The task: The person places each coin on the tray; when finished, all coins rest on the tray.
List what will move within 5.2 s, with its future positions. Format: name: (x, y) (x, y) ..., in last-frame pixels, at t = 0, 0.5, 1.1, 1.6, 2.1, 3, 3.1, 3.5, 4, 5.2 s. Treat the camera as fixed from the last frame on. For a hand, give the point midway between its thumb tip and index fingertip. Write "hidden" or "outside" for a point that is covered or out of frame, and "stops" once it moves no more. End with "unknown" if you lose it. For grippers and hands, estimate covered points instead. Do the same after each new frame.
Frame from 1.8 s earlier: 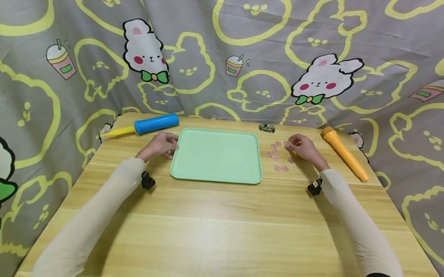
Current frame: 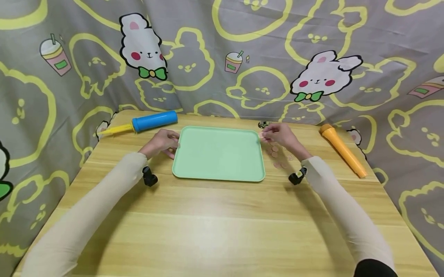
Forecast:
pink coin: (262, 136) (234, 138) (222, 139) stops
pink coin: (277, 141) (277, 141) (277, 141) (277, 141) (277, 141) (277, 141) (277, 141) (277, 141) (278, 141) (265, 134)
right hand: (264, 134) (235, 137) (222, 140) (224, 139) (225, 136) (260, 129) (267, 129) (284, 134) (280, 141) (265, 133)

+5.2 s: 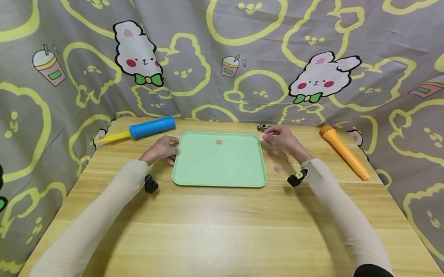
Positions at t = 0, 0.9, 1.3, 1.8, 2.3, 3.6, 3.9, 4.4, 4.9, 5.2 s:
pink coin: (264, 137) (225, 147) (221, 148) stops
right hand: (264, 137) (226, 147) (222, 148) (220, 149) (222, 149) (254, 138) (265, 137) (278, 139) (274, 146) (274, 147)

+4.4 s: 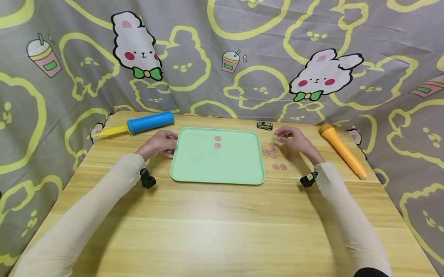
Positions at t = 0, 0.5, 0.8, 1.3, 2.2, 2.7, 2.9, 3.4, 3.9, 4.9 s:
pink coin: (273, 145) (272, 145) (272, 145) (275, 142) (234, 140) (225, 150) (222, 152) (219, 153) stops
right hand: (278, 137) (273, 144) (273, 145) (275, 140) (235, 139) (226, 149) (223, 152) (221, 153) (220, 154) (245, 139)

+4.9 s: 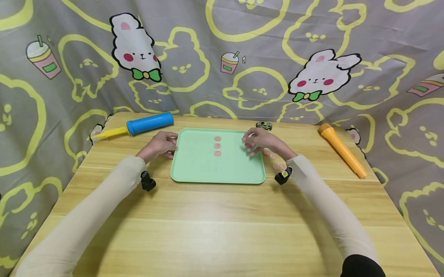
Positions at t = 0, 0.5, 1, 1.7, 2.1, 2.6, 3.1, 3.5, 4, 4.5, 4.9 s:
pink coin: (282, 149) (282, 149) (282, 149) (282, 149) (282, 150) (282, 147) (279, 143) (259, 144) (235, 153) (221, 159) (219, 163)
right hand: (244, 140) (266, 134) (282, 139) (282, 148) (284, 149) (283, 151) (279, 144) (260, 142) (237, 153) (222, 160) (221, 163)

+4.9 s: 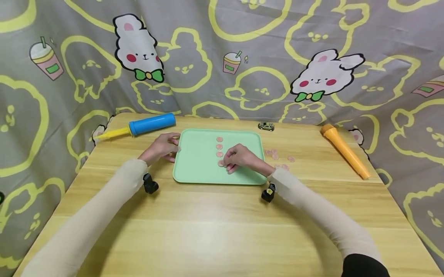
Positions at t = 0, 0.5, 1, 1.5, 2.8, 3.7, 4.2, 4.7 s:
pink coin: (275, 157) (275, 157) (275, 157) (275, 157) (275, 157) (275, 155) (277, 149) (275, 145)
right hand: (223, 163) (222, 166) (222, 166) (227, 160) (278, 144) (276, 151) (277, 148) (279, 144)

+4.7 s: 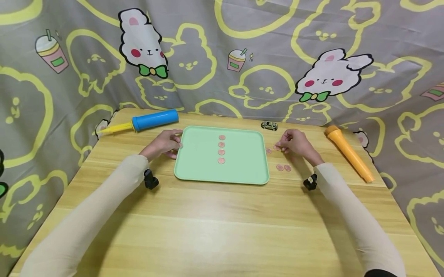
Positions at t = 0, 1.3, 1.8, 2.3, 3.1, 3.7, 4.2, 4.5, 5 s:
pink coin: (278, 145) (249, 148) (232, 157) (223, 166) (221, 168) stops
right hand: (282, 144) (249, 147) (233, 157) (224, 167) (223, 169) (224, 168) (237, 157) (249, 150) (270, 146)

